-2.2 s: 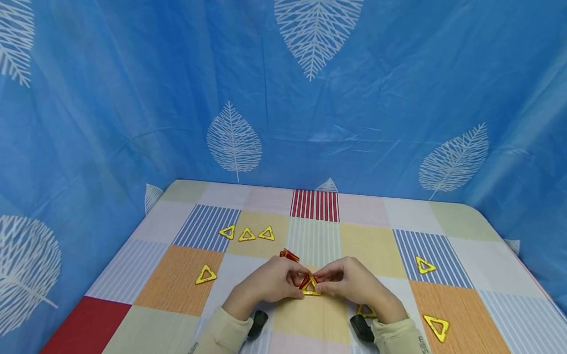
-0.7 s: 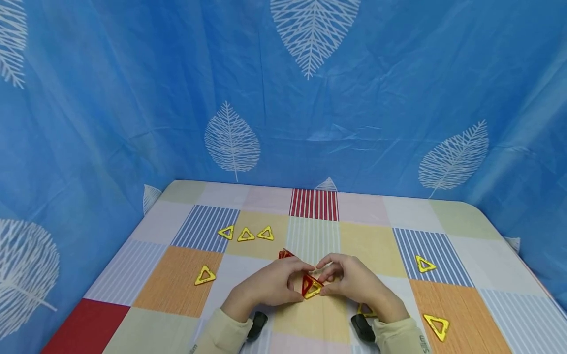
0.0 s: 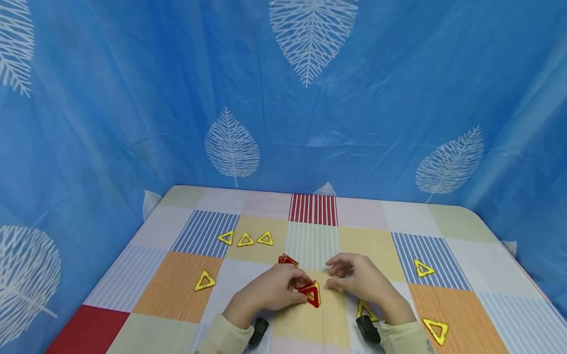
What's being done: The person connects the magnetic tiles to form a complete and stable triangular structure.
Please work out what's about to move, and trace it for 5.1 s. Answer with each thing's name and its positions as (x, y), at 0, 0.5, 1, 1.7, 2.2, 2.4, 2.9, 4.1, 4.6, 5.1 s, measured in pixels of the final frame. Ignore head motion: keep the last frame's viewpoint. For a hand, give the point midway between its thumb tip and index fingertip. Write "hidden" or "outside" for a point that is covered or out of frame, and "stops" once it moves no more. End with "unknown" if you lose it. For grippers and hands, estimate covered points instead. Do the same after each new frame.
yellow triangular magnetic tile: (423, 269) (423, 269) (423, 269) (424, 269) (422, 267) (421, 266) (407, 265) (326, 290) (320, 293) (321, 292)
right hand: (328, 275) (385, 258) (426, 267) (428, 270) (427, 269) (424, 267) (408, 264) (326, 286) (317, 291) (316, 294)

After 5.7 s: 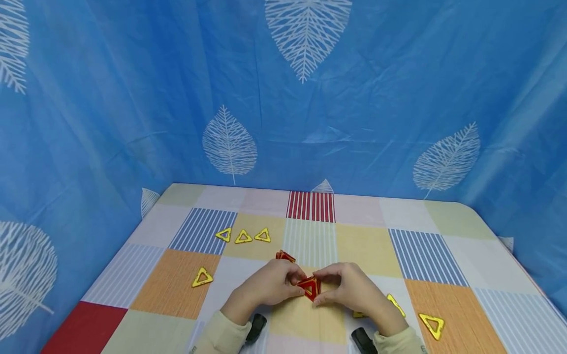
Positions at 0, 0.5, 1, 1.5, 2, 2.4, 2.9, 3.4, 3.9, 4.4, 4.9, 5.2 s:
red and yellow magnetic tile pyramid: (310, 287) (316, 281) (341, 266) (358, 260) (369, 259) stops
yellow triangular magnetic tile: (202, 277) (202, 277) (202, 277) (202, 277) (202, 277) (203, 280) (254, 270) (308, 292) (310, 299) stops
left hand: (308, 290) (307, 290) (288, 276) (225, 269) (207, 279) (205, 283) (256, 273) (308, 296) (313, 302) stops
right hand: (313, 291) (319, 283) (345, 269) (362, 263) (373, 260) (374, 261) (373, 260) (373, 260) (373, 260) (378, 257) (372, 306) (370, 313)

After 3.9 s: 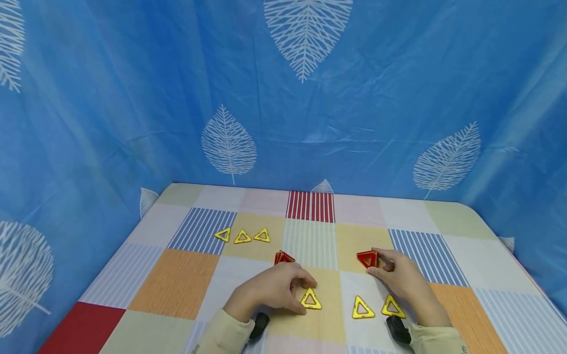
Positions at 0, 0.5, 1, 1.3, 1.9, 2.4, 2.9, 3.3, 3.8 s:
yellow triangular magnetic tile: (361, 309) (361, 309) (361, 309) (361, 309) (361, 309) (350, 298) (331, 295) (322, 294) (322, 293)
right hand: (373, 260) (378, 258) (372, 307) (370, 314) (365, 315) (352, 299) (333, 294) (323, 292) (320, 298)

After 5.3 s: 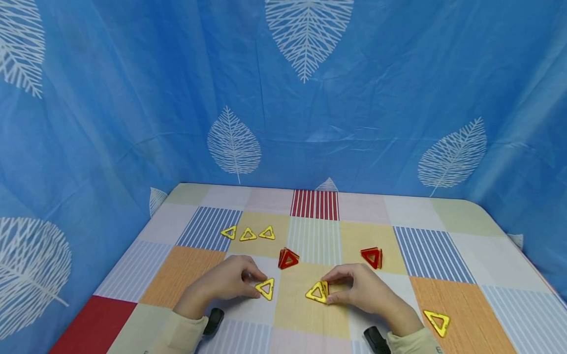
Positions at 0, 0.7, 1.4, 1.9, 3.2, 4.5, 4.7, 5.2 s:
yellow triangular magnetic tile: (266, 289) (283, 288) (303, 282) (316, 285) (313, 287) (313, 292) stops
left hand: (266, 291) (286, 287) (310, 283) (319, 286) (318, 289) stops

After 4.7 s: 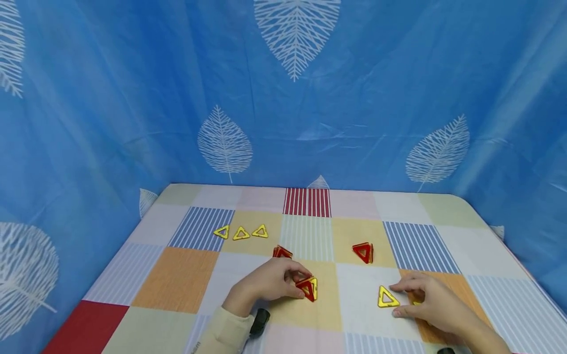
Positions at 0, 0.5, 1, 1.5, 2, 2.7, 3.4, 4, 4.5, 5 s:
yellow triangular magnetic tile: (308, 288) (309, 288) (309, 287) (308, 287) (308, 287) (309, 286) (309, 286) (311, 284) (318, 276) (335, 258)
yellow triangular magnetic tile: (387, 298) (385, 295) (365, 286) (334, 285) (317, 286) (316, 285) (317, 285) hidden hidden hidden
left hand: (312, 288) (312, 289) (311, 289) (311, 288) (311, 288) (313, 287) (313, 287) (313, 286) (309, 281) (288, 254)
right hand: (393, 302) (392, 301) (370, 287) (337, 284) (320, 284) (314, 288) (316, 286) (315, 286) (322, 280) (339, 263)

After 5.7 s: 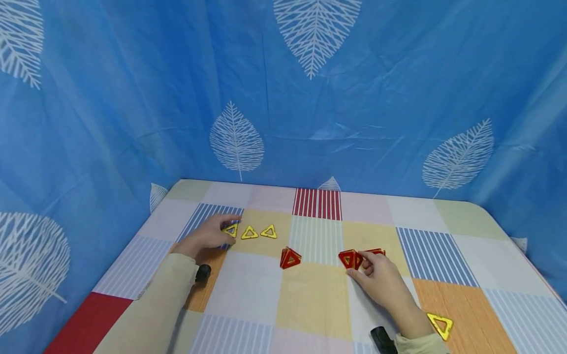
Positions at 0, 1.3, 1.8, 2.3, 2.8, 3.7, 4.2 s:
yellow triangular magnetic tile: (231, 231) (299, 269) (322, 309) stops
left hand: (239, 231) (302, 272) (325, 313) stops
right hand: (354, 263) (355, 263) (355, 263) (354, 262) (358, 265) (358, 268) (364, 273)

